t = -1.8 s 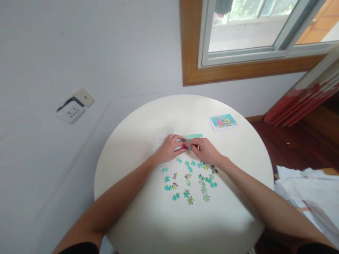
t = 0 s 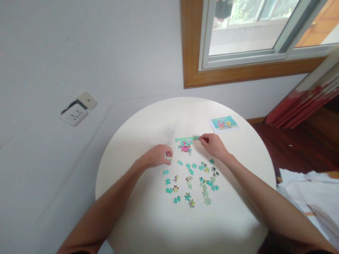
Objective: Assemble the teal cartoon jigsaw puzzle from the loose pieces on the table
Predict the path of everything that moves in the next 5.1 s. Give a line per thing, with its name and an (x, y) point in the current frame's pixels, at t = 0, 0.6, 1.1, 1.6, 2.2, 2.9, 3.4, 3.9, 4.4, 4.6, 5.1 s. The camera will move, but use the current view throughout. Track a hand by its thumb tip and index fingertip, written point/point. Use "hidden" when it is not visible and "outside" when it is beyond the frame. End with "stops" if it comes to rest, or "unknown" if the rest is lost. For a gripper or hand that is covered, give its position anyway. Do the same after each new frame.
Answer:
teal puzzle piece with pale markings: (170, 160) (170, 160) (177, 154) (184, 152) (193, 143) stops
left hand: (169, 163)/(170, 159) (168, 164)/(170, 161) (177, 157)/(179, 158) (183, 153)/(187, 150) (182, 151)/(191, 147) (181, 152)/(191, 148) (181, 151)/(191, 147) (180, 150)/(190, 147) (185, 152)/(191, 148) stops
right hand: (201, 140)/(199, 142) (201, 140)/(199, 143) (192, 147)/(189, 151) (185, 154)/(186, 155) (194, 144)/(194, 145) (195, 142)/(194, 144) (197, 145)/(191, 146) (198, 144)/(192, 144) (202, 142)/(196, 142) (202, 141)/(196, 142) (193, 168)/(190, 170)

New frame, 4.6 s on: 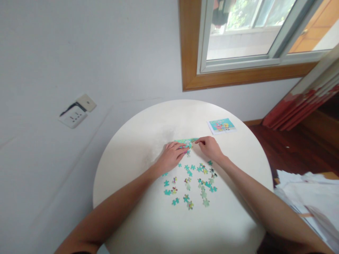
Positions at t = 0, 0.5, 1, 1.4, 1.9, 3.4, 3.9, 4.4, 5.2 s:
yellow, pink and dark puzzle piece: (188, 181) (188, 181) (188, 181) (189, 182) (189, 178) (195, 148) stops
right hand: (201, 143)/(195, 144) (192, 170)/(189, 172) (192, 178)/(189, 181) (194, 179)/(190, 183) (192, 183)/(188, 183) (196, 146)/(195, 148) (195, 147)/(194, 149) stops

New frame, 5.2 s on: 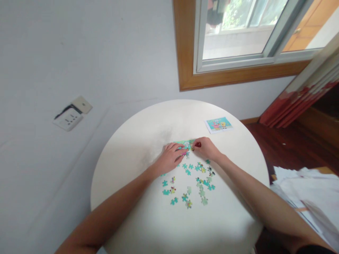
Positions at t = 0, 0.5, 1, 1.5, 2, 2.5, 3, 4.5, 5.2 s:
yellow and teal puzzle piece: (203, 170) (202, 168) (200, 161) (196, 145) stops
left hand: (183, 156)/(189, 152) (183, 156)/(189, 152) (183, 156)/(188, 152) (183, 156)/(189, 152) (183, 156)/(189, 152) (183, 156)/(189, 151) (183, 156)/(189, 152) (179, 148)/(183, 146) (179, 149)/(183, 147)
right hand: (195, 148)/(193, 150) (205, 169)/(204, 165) (201, 166)/(201, 166) (197, 146)/(197, 147) (196, 146)/(195, 148) (195, 147)/(195, 148) (202, 142)/(198, 143) (201, 141)/(196, 141) (201, 168)/(198, 162)

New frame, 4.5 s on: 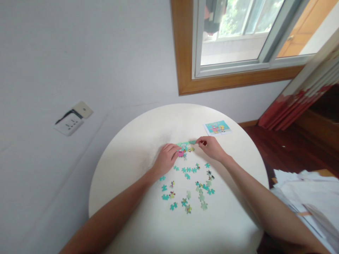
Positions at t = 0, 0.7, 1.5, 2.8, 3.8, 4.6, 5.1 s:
teal puzzle piece with dark and yellow tip: (198, 167) (198, 166) (195, 154) (188, 152) (188, 151) hidden hidden
left hand: (178, 152)/(182, 150) (178, 153)/(183, 151) (180, 156)/(185, 154) (181, 157)/(186, 155) (181, 157)/(186, 155) (183, 160)/(188, 154) (183, 159)/(188, 153)
right hand: (200, 144)/(196, 144) (201, 171)/(198, 166) (196, 154)/(195, 154) (191, 152)/(188, 154) (194, 151)/(187, 153) (199, 145)/(194, 146) (197, 146)/(192, 147)

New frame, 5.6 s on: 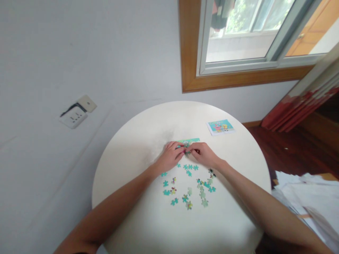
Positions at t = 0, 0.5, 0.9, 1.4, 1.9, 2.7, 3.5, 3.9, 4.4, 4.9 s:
yellow and brown puzzle piece: (173, 190) (173, 190) (172, 190) (184, 165) (193, 145) (192, 149) stops
right hand: (192, 151)/(185, 154) (174, 195)/(174, 193) (175, 193)/(174, 193) (176, 189)/(178, 193) (194, 145)/(192, 146) (194, 150)/(193, 152) (198, 148)/(192, 149) (198, 148)/(191, 150) (199, 147)/(193, 149) (203, 143)/(198, 144)

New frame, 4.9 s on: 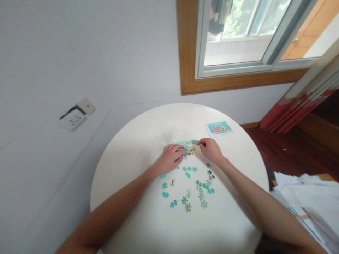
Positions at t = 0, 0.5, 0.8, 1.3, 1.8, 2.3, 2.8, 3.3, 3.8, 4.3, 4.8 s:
left hand: (182, 157)/(189, 153) (184, 158)/(190, 152) (184, 159)/(191, 153) (185, 160)/(191, 153) (185, 160)/(191, 153) (184, 158)/(188, 151) (184, 158)/(190, 150) (184, 157)/(189, 151) (175, 144)/(176, 145) (161, 136)/(164, 140) (178, 158)/(178, 159)
right hand: (202, 145)/(197, 146) (202, 145)/(197, 146) (199, 149)/(192, 151) (197, 152)/(190, 154) (198, 151)/(191, 152) (199, 150)/(192, 152) (200, 149)/(194, 149) (199, 149)/(193, 150) (202, 146)/(196, 146) stops

